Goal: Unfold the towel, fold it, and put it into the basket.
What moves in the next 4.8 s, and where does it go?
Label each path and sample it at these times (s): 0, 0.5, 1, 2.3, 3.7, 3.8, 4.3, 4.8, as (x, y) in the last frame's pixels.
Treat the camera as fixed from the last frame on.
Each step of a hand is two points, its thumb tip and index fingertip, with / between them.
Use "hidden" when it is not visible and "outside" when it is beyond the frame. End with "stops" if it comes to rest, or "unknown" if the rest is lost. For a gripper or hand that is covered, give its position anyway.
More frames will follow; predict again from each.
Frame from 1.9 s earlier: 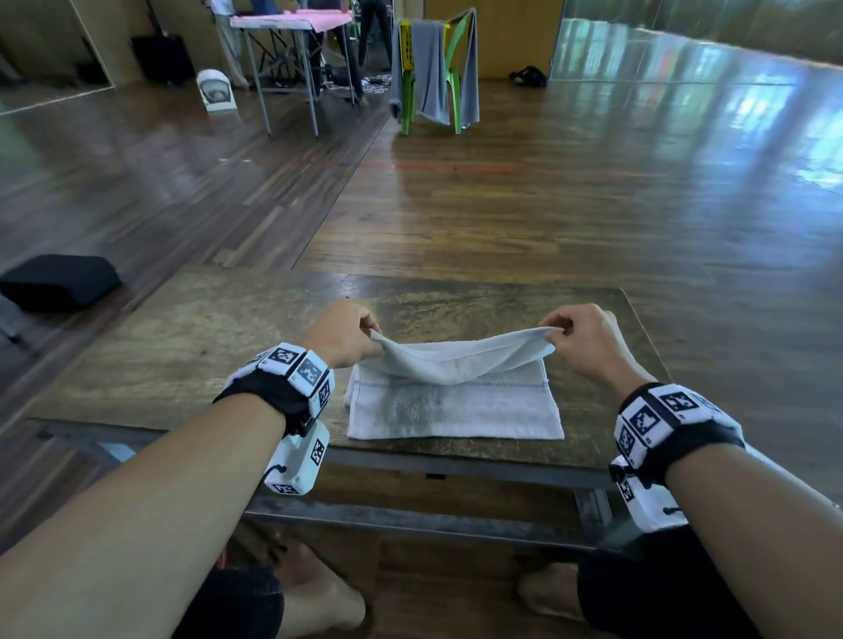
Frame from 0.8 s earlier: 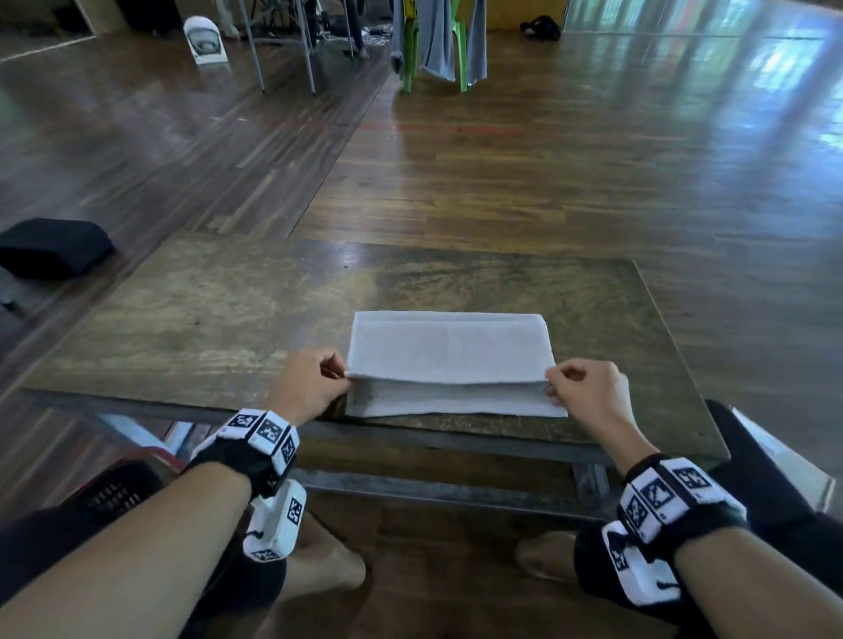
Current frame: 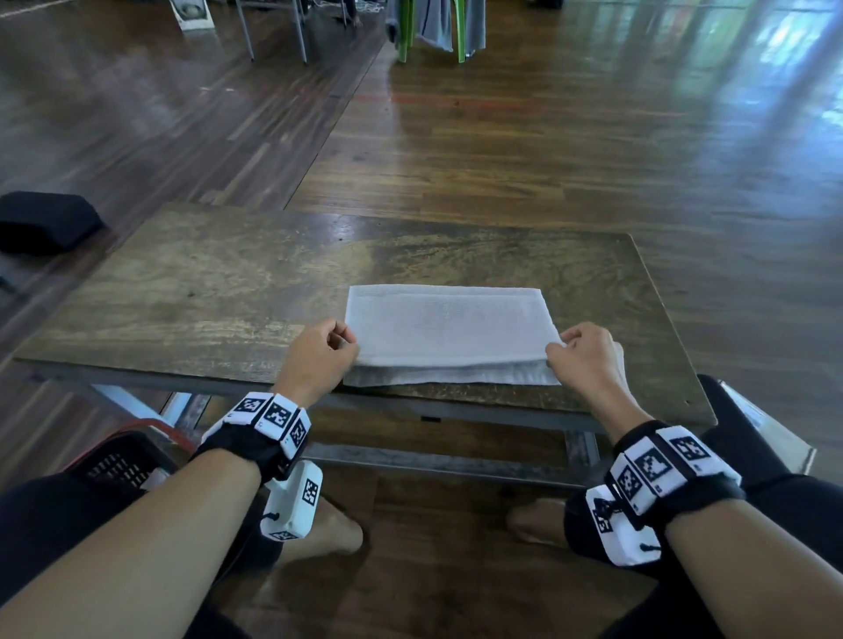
light grey towel with checkered stripe: (449, 332) (449, 336) (449, 335) (448, 330) (448, 337) (448, 334) (450, 332) (472, 198)
left hand: (355, 344)/(354, 348) (354, 362)/(353, 366) (372, 392)/(368, 380) (346, 333)/(351, 335) (344, 381)/(346, 379) (344, 379)/(344, 377) (345, 338)/(356, 327) (327, 77)/(341, 96)
right hand: (564, 349)/(566, 355) (561, 366)/(561, 376) (538, 380)/(543, 368) (560, 337)/(553, 336) (551, 378)/(545, 374) (552, 372)/(548, 372) (561, 340)/(553, 335) (633, 60)/(621, 63)

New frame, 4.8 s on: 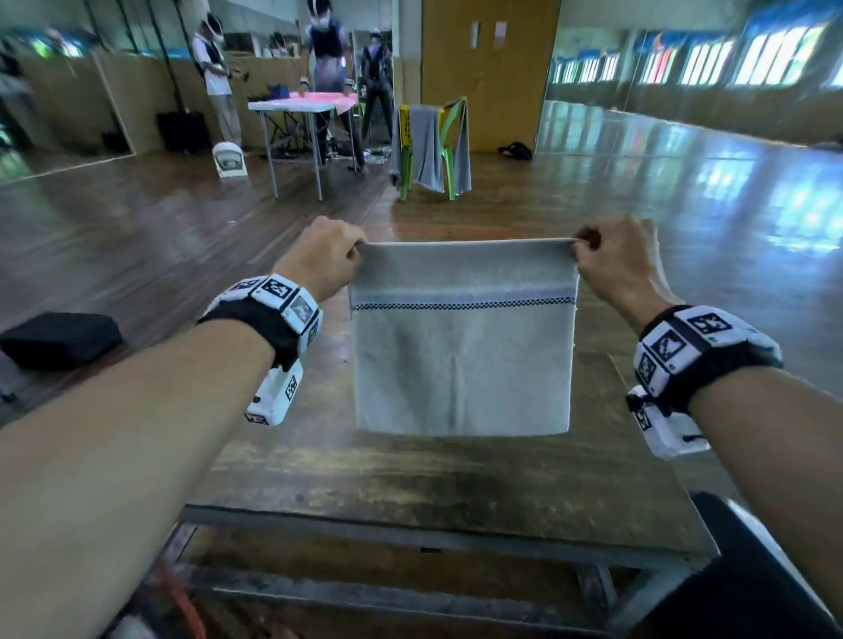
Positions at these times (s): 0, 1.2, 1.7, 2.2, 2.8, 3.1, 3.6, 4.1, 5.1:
light grey towel with checkered stripe: (462, 337) (442, 445) (442, 452) (453, 370) (446, 447) stops
left hand: (347, 252)/(357, 263) (350, 400)/(356, 403) (357, 415)/(360, 416) (357, 363)/(360, 357) (357, 462)/(334, 486) (350, 452)/(337, 471) (440, 440)/(442, 414) (435, 443)/(426, 412) (404, 437)/(357, 439)
right hand: (577, 240)/(570, 240) (524, 404)/(524, 408) (518, 418)/(523, 425) (552, 364)/(547, 358) (542, 475)/(558, 496) (544, 479)/(557, 495) (449, 445)/(448, 415) (448, 447)/(454, 417) (476, 454)/(495, 423)

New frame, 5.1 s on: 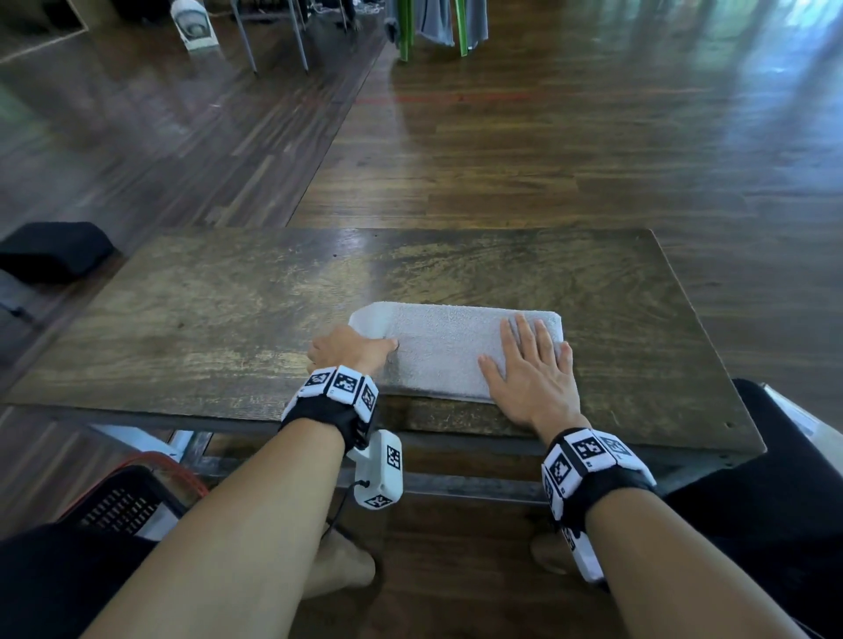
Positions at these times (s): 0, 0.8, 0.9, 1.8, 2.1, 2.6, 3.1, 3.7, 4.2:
light grey towel with checkered stripe: (456, 350) (520, 351) (518, 351) (487, 379) (430, 367) (231, 368) outside (76, 588) (126, 559)
left hand: (402, 340)/(351, 344) (522, 396)/(510, 335) (519, 406)/(511, 349) (469, 361)/(444, 347) (435, 359)/(426, 337) (198, 364)/(208, 332) outside (59, 602)/(46, 603) (103, 584)/(111, 566)
right hand: (485, 356)/(508, 319) (558, 339)/(555, 336) (556, 339)/(567, 327) (528, 377)/(534, 352) (474, 338)/(464, 368) (270, 329)/(252, 358) outside/(21, 430) (98, 550)/(91, 547) (125, 550)/(143, 536)

